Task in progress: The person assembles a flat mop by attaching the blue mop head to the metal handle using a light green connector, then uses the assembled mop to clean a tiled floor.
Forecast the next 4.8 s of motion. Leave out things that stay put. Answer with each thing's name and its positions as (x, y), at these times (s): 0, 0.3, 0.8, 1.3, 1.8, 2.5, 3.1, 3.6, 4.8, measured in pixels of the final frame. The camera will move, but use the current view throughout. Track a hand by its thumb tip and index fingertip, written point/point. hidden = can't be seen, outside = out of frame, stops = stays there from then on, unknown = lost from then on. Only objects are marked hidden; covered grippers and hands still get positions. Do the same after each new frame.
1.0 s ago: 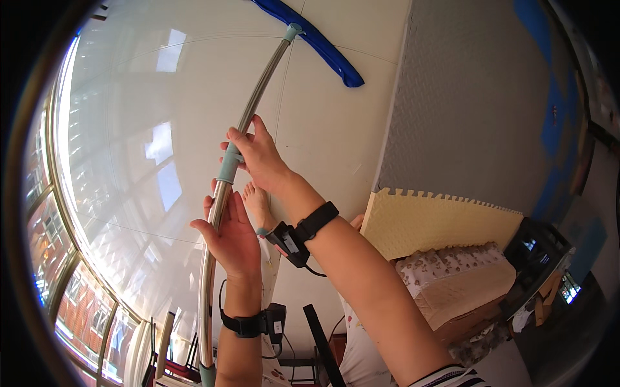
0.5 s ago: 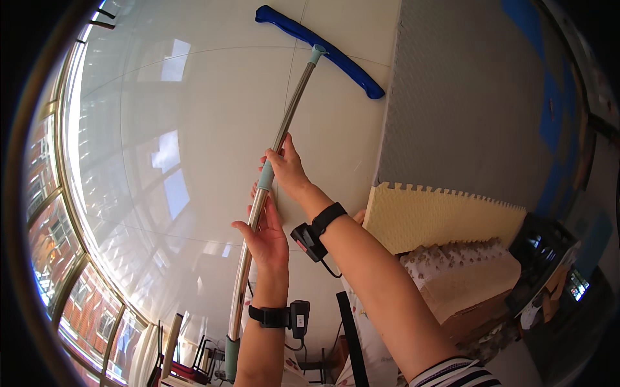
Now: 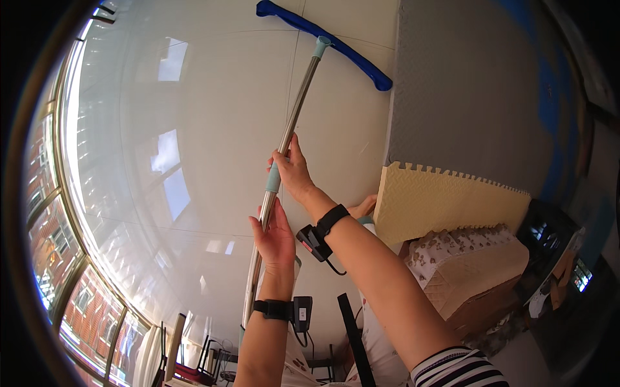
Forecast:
flat mop with blue head and metal handle: (275, 176) (278, 191) (320, 163) (340, 131) (269, 203) (234, 236) (287, 226) (359, 346) hidden
left hand: (249, 218)/(263, 204) (249, 227)/(262, 213) (289, 191)/(304, 183) (314, 159)/(320, 152) (235, 231)/(241, 220) (194, 279)/(204, 264) outside/(196, 350) unknown

